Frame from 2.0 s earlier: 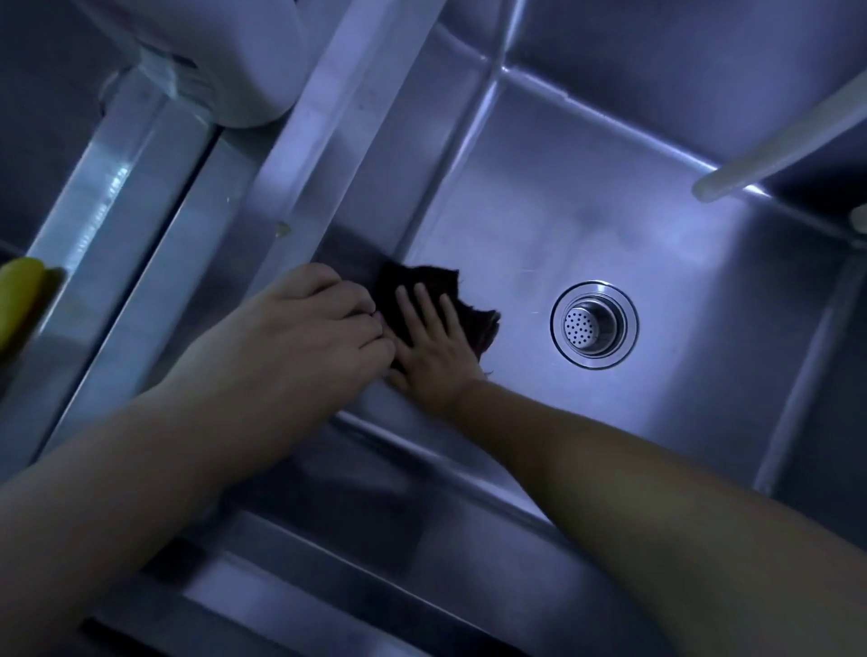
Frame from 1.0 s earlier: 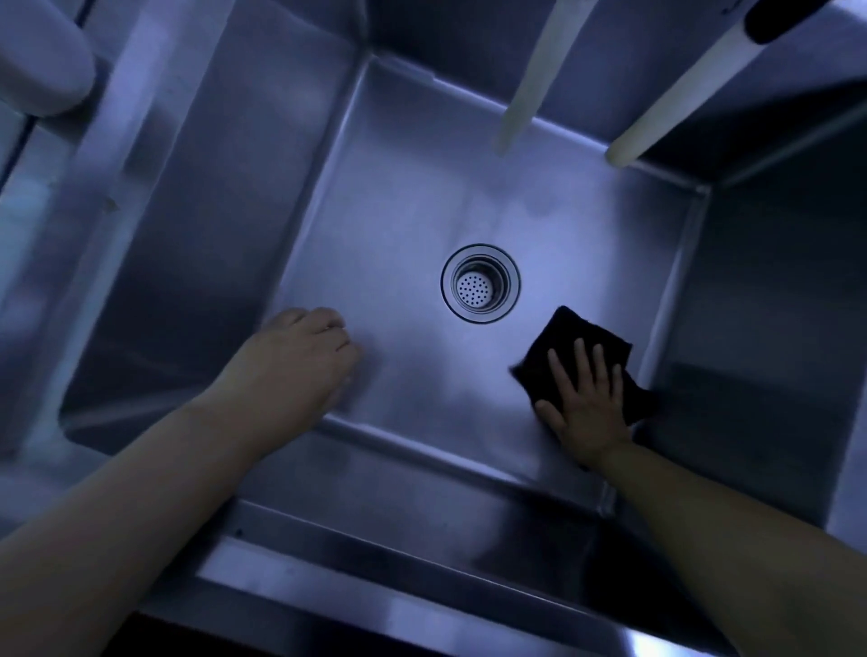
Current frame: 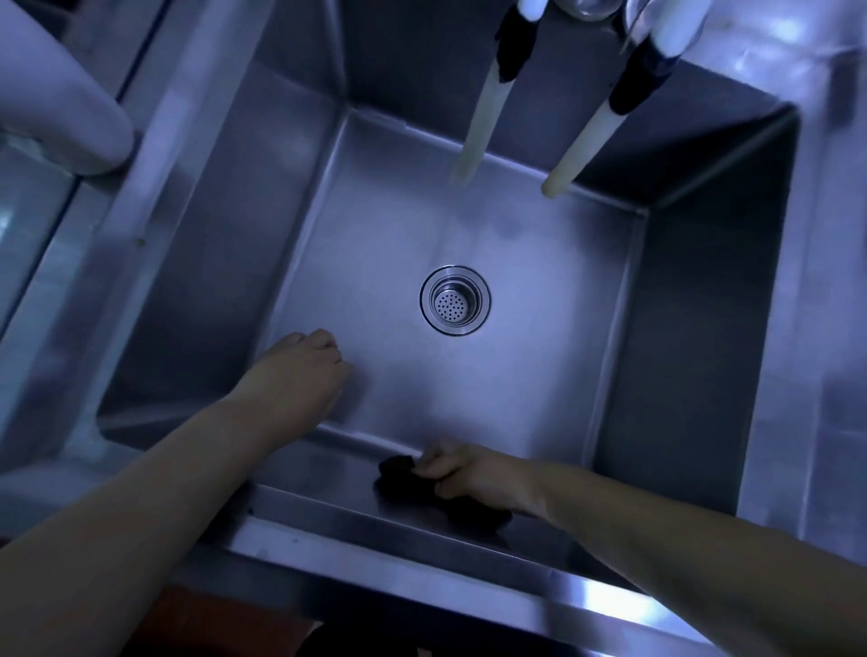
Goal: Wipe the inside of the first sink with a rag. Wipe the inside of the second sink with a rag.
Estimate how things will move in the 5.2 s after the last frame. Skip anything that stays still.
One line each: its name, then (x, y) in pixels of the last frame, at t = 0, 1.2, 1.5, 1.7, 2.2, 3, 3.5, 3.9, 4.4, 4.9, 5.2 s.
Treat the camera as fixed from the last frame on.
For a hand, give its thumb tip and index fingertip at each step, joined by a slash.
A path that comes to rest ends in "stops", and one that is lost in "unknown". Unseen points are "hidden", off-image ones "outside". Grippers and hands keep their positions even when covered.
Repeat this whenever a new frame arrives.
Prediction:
dark brown rag: (423, 485) (353, 417) outside hidden hidden outside outside outside outside outside outside
left hand: (313, 411)/(324, 396) (312, 363)/(286, 368) unknown
right hand: (449, 496)/(420, 486) (331, 454)/(334, 264) unknown

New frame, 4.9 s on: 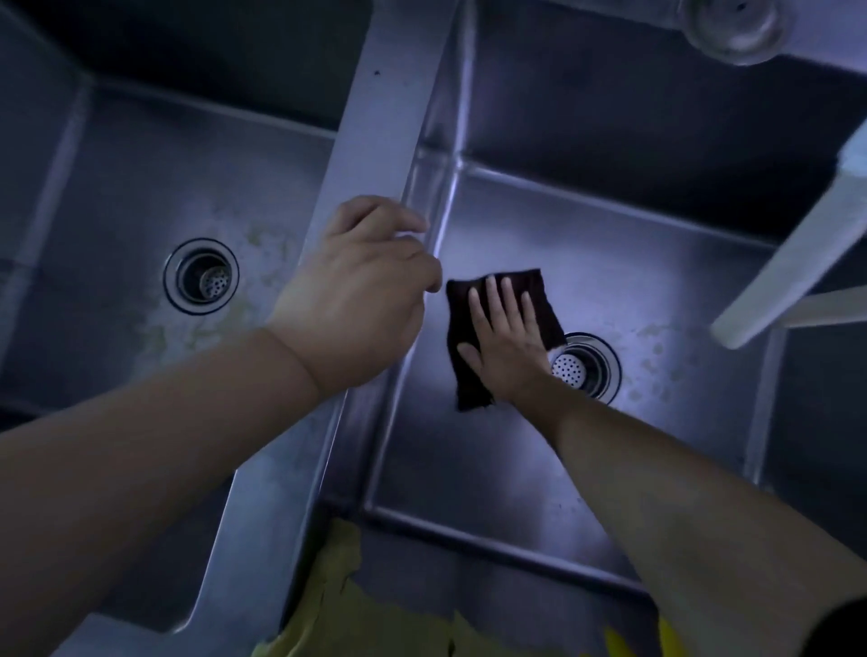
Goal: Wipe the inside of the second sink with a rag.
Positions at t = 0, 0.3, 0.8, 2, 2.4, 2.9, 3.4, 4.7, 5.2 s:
dark brown rag: (497, 329) (469, 343) (432, 447) (476, 402) (507, 349) (591, 255) (498, 410) (516, 482) (465, 556)
left hand: (404, 288)/(423, 288) (405, 281)/(421, 287) (399, 281)/(411, 293) (414, 284)/(419, 286) (448, 305)/(433, 308) (437, 300)/(415, 314) (436, 299)/(408, 316) (426, 302)/(401, 318) (466, 440)/(462, 451)
right hand: (462, 343)/(476, 293) (431, 380)/(437, 330) (428, 500)/(395, 469) (456, 442)/(441, 387) (494, 389)/(472, 339) (550, 262)/(576, 218) (483, 454)/(467, 401) (540, 512)/(491, 493) (497, 561)/(455, 534)

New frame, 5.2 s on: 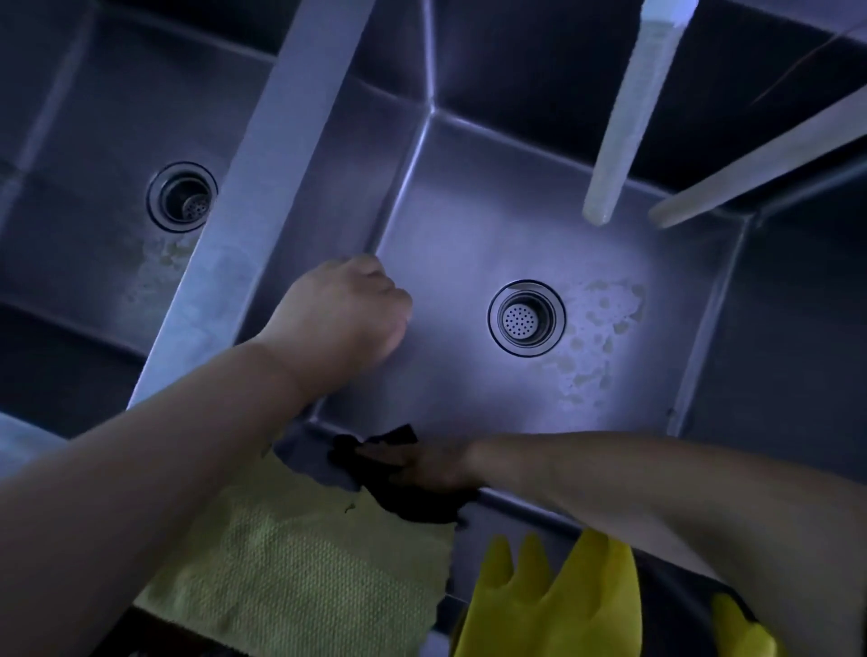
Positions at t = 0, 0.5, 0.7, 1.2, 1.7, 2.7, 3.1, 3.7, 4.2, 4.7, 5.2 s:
dark brown rag: (393, 463) (515, 503) (494, 455) (560, 388) (562, 243) (628, 258) (572, 393) (587, 221) (628, 297) (525, 383) (535, 348)
left hand: (380, 319)/(374, 328) (450, 325)/(450, 331) (457, 323)/(459, 327) (462, 332)/(457, 332) (469, 326)/(466, 317) (465, 321)/(461, 310) (473, 329)/(470, 314) (474, 333)/(470, 318) (473, 337)/(473, 322) (478, 344)/(482, 322) (475, 353)/(474, 337)
right hand: (421, 469)/(387, 445) (537, 510)/(498, 483) (516, 478)/(480, 451) (541, 404)/(533, 358) (529, 250)/(543, 211) (597, 271)/(620, 232) (541, 408)/(543, 356) (559, 226)/(574, 185) (597, 300)/(624, 263) (498, 403)/(499, 352) (502, 324)/(513, 332)

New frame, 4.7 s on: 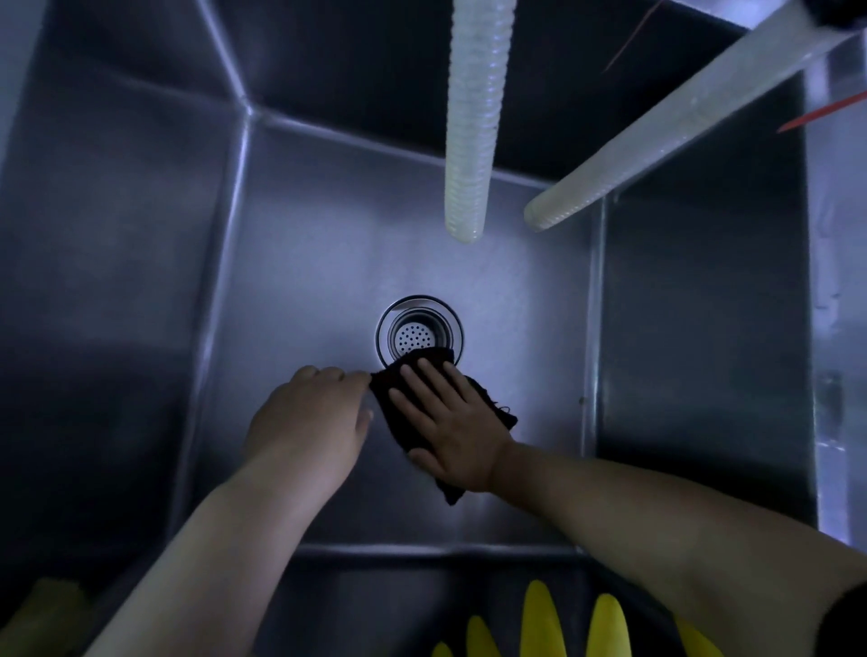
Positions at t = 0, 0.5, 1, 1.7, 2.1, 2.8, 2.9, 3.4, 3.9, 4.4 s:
dark brown rag: (436, 413) (438, 370) (448, 367) (453, 372) (447, 380) (382, 391) (342, 391) (394, 415) (525, 313) (563, 281)
left hand: (369, 392)/(370, 362) (368, 403)/(364, 381) (372, 385)/(369, 362) (361, 395)/(350, 384) (321, 397)/(310, 388) (360, 439)/(408, 403) (330, 444)/(381, 401) (382, 493)/(435, 459) (540, 355)/(570, 321) (597, 332)/(599, 280)
right hand: (412, 444)/(399, 385) (395, 353)/(411, 355) (407, 365)/(424, 358) (407, 364)/(426, 367) (417, 392)/(407, 363) (596, 343)/(572, 328) (628, 350)/(600, 335) (763, 264)/(741, 262) (752, 256)/(732, 253) (759, 245)/(728, 243)

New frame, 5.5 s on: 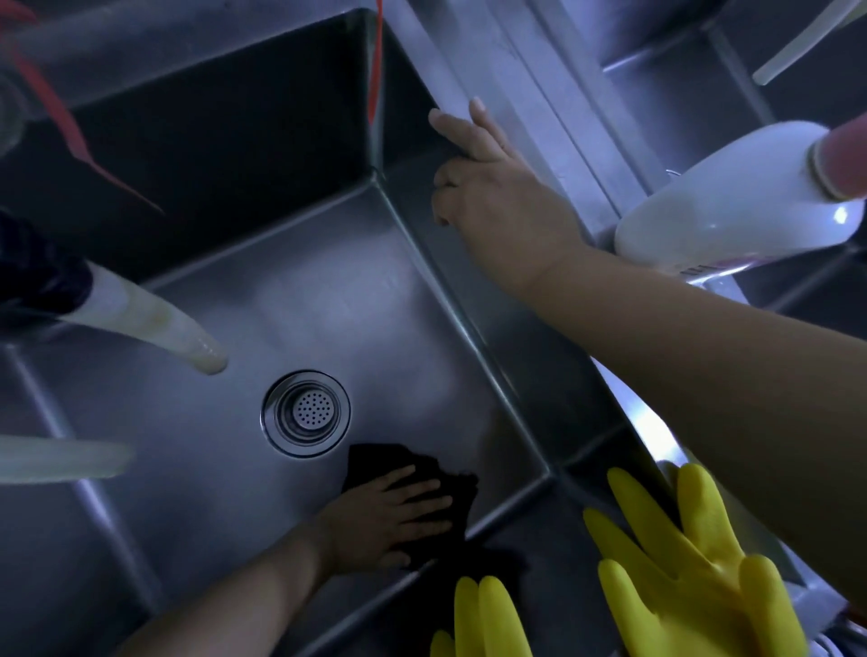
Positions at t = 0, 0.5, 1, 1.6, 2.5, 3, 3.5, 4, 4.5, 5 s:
dark brown rag: (409, 499) (406, 328) (341, 267) (414, 414) (395, 395) (367, 341) (384, 287) (471, 334) (463, 246) (548, 431)
left hand: (397, 563)/(426, 526) (438, 356)/(445, 316) (389, 285)/(370, 242) (400, 463)/(391, 406) (261, 582)/(255, 548) (247, 559)/(222, 507) (249, 555)/(233, 525) (242, 555)/(231, 539) (254, 579)/(251, 548) outside

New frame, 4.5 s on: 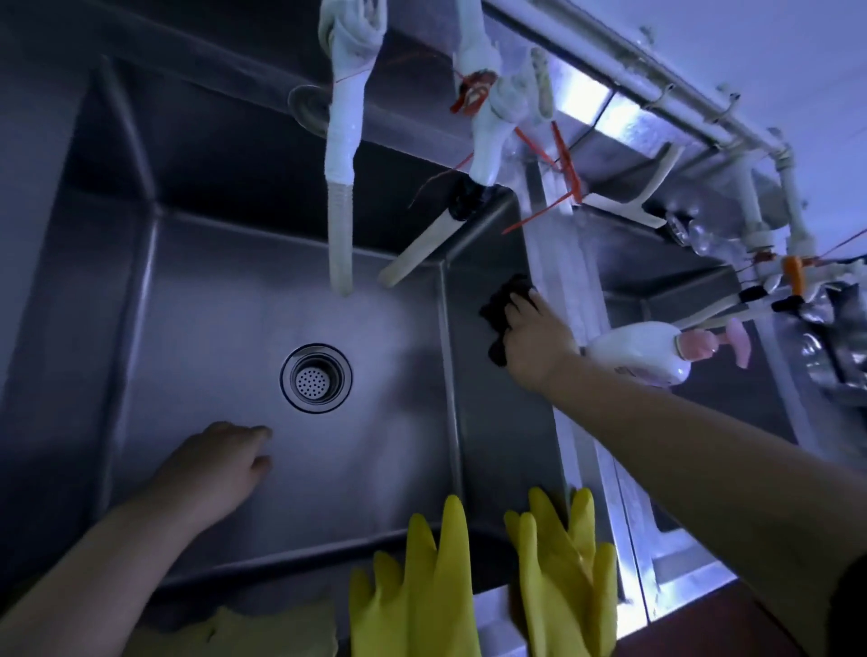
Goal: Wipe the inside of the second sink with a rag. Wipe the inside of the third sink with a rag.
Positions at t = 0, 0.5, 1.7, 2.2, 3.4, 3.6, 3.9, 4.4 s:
dark brown rag: (508, 314) (513, 435) hidden hidden outside outside outside outside
left hand: (274, 446)/(271, 431) (268, 482)/(282, 425) unknown
right hand: (504, 350)/(498, 322) (513, 446)/(510, 432) unknown

